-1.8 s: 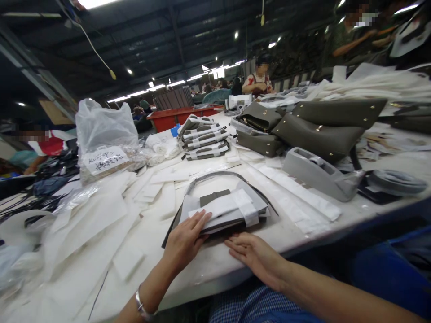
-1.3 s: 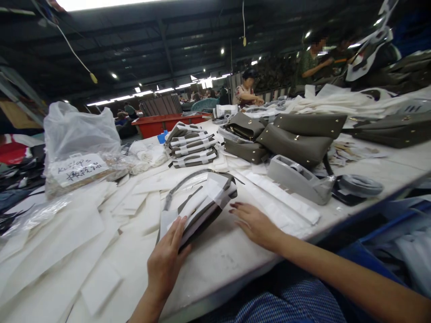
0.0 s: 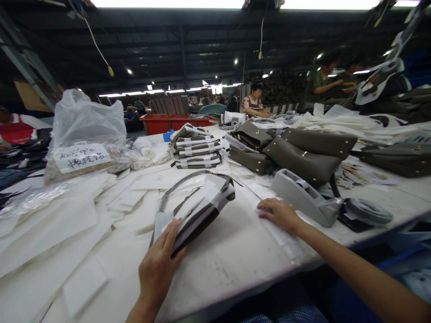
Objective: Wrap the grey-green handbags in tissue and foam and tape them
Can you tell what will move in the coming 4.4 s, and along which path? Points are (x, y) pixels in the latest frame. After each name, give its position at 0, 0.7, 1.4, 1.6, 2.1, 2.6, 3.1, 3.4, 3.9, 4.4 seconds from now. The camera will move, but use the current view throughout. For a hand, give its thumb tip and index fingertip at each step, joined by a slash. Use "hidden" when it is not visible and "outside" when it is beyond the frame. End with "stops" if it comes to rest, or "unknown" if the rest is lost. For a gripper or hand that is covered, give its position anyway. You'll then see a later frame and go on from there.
grey-green handbag with tissue and foam wrapping: (195, 209) (194, 209) (184, 203) (181, 201) (200, 217) (199, 227) stops
translucent tissue strip: (277, 229) (276, 221) (218, 260) (208, 252) (203, 267) (191, 213) (190, 210) (189, 209) (182, 203) (214, 232)
left hand: (175, 243)/(178, 220) (175, 243)/(177, 219) (171, 239)/(163, 219) (171, 235)/(161, 216) (194, 239)/(202, 223) (213, 249)/(221, 236) (215, 247)/(221, 236) (216, 248)/(222, 236) (210, 248)/(218, 234) (213, 252)/(216, 239)
right hand: (259, 213)/(257, 209) (253, 202)/(254, 206) (202, 262)/(198, 232) (188, 241)/(183, 223) (217, 272)/(201, 272) (189, 200)/(192, 197) (187, 202)/(189, 198) (183, 199)/(186, 201) (178, 203)/(178, 206) (210, 246)/(199, 251)

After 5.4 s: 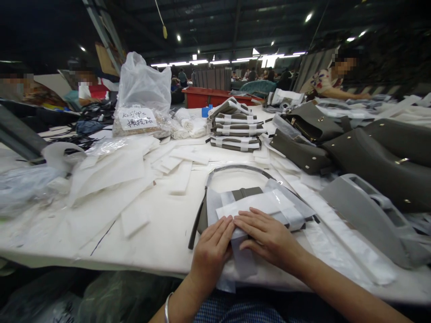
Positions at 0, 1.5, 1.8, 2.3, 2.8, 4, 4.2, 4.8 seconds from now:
translucent tissue strip: (242, 249) (229, 223) (229, 217) (227, 215) (227, 222) (236, 279) (234, 244) (228, 221)
left hand: (230, 239)/(235, 223) (231, 236)/(234, 220) (234, 240)/(234, 223) (232, 238)/(236, 227) (230, 244)/(237, 233) (226, 246)/(238, 236) (227, 246)/(236, 236) (225, 249)/(232, 229)
right hand: (243, 243)/(233, 222) (243, 238)/(234, 233) (233, 198)/(230, 194) (219, 198)/(221, 203) (239, 224)/(228, 218) (255, 291)/(238, 292) (244, 238)/(235, 241) (228, 214)/(231, 216)

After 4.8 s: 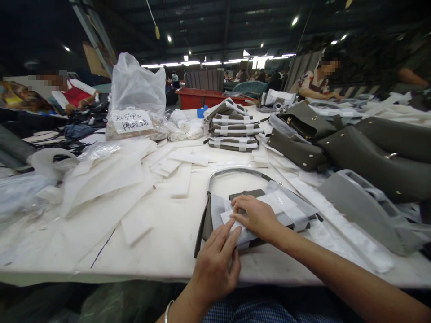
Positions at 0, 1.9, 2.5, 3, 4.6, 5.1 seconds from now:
piece of clear tape: hidden hidden (305, 238) (233, 225) hidden hidden

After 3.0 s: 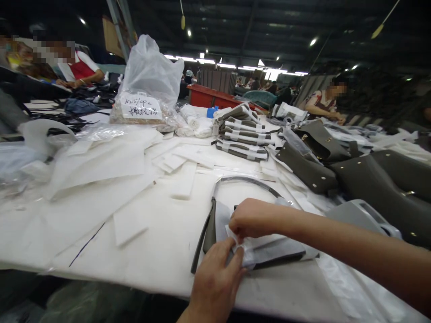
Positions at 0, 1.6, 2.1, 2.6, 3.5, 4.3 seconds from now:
grey-green handbag with tissue and foam wrapping: (256, 240) (256, 240) (256, 240) (256, 240) (254, 227) (285, 212)
translucent tissue strip: (239, 247) (239, 247) (239, 247) (239, 247) (236, 231) (278, 228)
right hand: (240, 239)/(239, 238) (225, 208)/(229, 212) (234, 196)/(232, 202) (286, 237)/(272, 229) (316, 250)/(313, 230) outside

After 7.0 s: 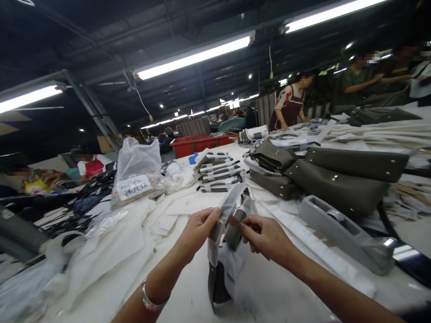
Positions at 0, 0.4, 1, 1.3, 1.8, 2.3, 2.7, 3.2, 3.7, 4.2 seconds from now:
grey-green handbag with tissue and foam wrapping: (229, 253) (228, 257) (223, 259) (222, 257) (219, 260) (216, 262) (219, 261) (223, 262) (223, 265) (235, 259)
coiled tissue-wrapped strap: (222, 223) (224, 222) (221, 215) (222, 216) (218, 215) (217, 215) (218, 212) (222, 209) (224, 211) (229, 207)
brown cardboard strip: (235, 222) (231, 222) (219, 224) (216, 219) (211, 221) (210, 220) (215, 212) (217, 215) (216, 217) (220, 215)
left hand: (222, 209)/(223, 225) (223, 210)/(227, 224) (220, 213)/(223, 204) (218, 213)/(210, 196) (214, 215)/(195, 198) (217, 213)/(217, 209) (216, 211)/(213, 211) (217, 216)/(214, 213) (217, 219)/(219, 219) (222, 230)/(222, 210)
right hand: (237, 225)/(242, 236) (227, 218)/(225, 225) (221, 212)/(215, 212) (223, 212)/(219, 213) (219, 214)/(214, 216) (219, 213)/(214, 212) (229, 216)/(220, 207) (221, 216)/(217, 210) (219, 215)/(224, 220) (224, 216)/(224, 217)

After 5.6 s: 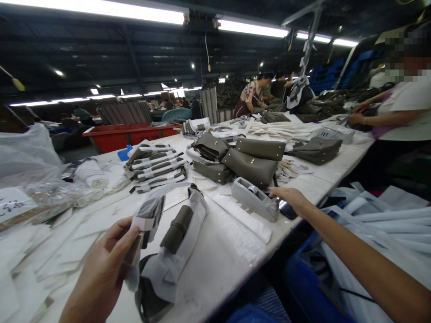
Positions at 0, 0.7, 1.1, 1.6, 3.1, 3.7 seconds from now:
grey-green handbag with tissue and foam wrapping: (172, 249) (168, 247) (150, 263) (147, 274) (156, 265) (144, 282)
coiled tissue-wrapped strap: (148, 223) (145, 223) (147, 225) (148, 220) (158, 219) (156, 218)
brown cardboard strip: (143, 224) (143, 222) (148, 223) (148, 224) (150, 231) (151, 229)
piece of clear tape: hidden (273, 210) (165, 237) (150, 227) hidden hidden
left hand: (147, 225)/(143, 219) (146, 223)/(143, 218) (148, 226)/(148, 223) (149, 234)/(147, 226) (150, 234)/(147, 229) (148, 233)/(145, 231)
right hand: (271, 189)/(270, 196) (275, 212)/(275, 215) (170, 235)/(171, 241) (149, 225)/(165, 240) (166, 234)/(160, 236) (162, 227)/(164, 206)

